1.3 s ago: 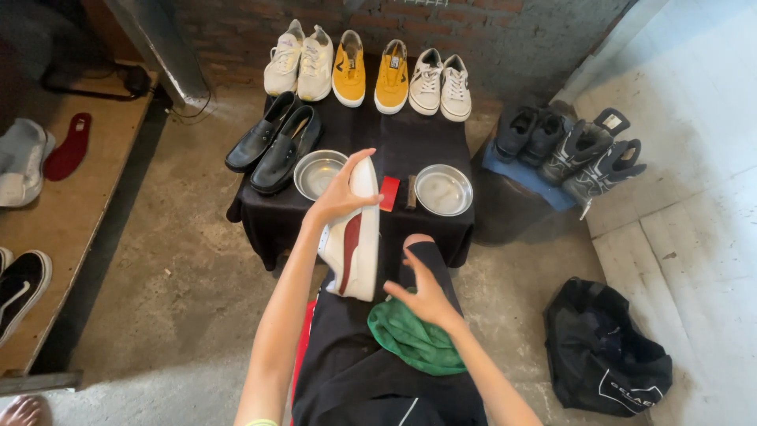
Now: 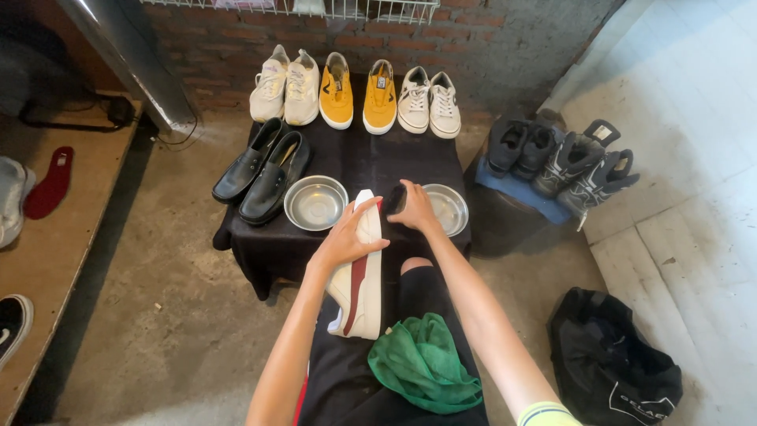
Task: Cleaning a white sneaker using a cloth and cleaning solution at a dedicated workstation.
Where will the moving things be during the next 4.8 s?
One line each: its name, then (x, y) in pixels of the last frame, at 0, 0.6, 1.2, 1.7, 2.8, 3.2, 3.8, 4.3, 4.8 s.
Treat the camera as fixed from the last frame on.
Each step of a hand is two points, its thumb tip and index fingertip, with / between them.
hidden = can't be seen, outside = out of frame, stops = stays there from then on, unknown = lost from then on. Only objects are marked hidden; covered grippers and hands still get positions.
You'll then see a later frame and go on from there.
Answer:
brown shoe brush: (396, 200) (431, 193) (435, 209) (445, 207) (436, 213) (434, 222) (388, 247) (388, 251) (380, 264)
left hand: (393, 245)/(382, 196) (380, 239)/(366, 192) (389, 239)/(376, 194) (384, 246)/(373, 199) (380, 247)/(368, 202) (381, 241)/(370, 201) (375, 231)/(373, 204) stops
right hand: (388, 221)/(401, 180) (415, 205)/(439, 175) (419, 217)/(442, 196) (430, 216)/(454, 194) (426, 223)/(445, 192) (415, 231)/(444, 201) (370, 258)/(400, 222) (369, 258)/(397, 226) (363, 270)/(388, 236)

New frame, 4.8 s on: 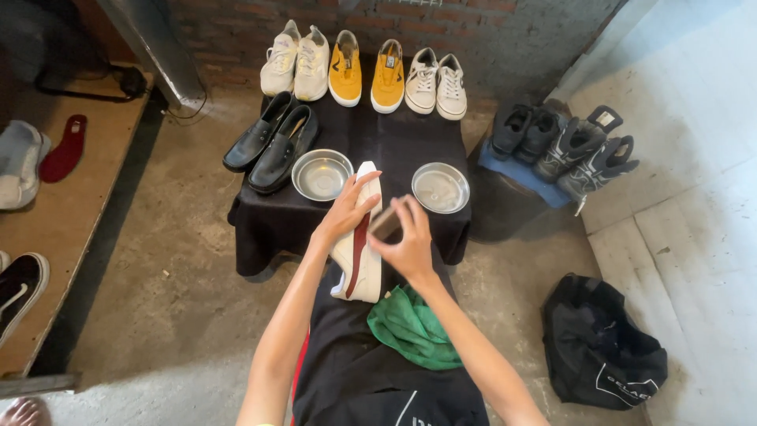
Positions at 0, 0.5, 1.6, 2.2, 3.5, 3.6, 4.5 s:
brown shoe brush: (386, 224) (386, 231) (375, 259) (380, 251) (383, 239) (378, 267) (376, 271)
right hand: (369, 234)/(393, 202) (368, 240)/(393, 207) (359, 277)/(377, 239) (364, 265)/(384, 228) (366, 255)/(385, 217) (367, 286)/(378, 244) (373, 294)/(366, 254)

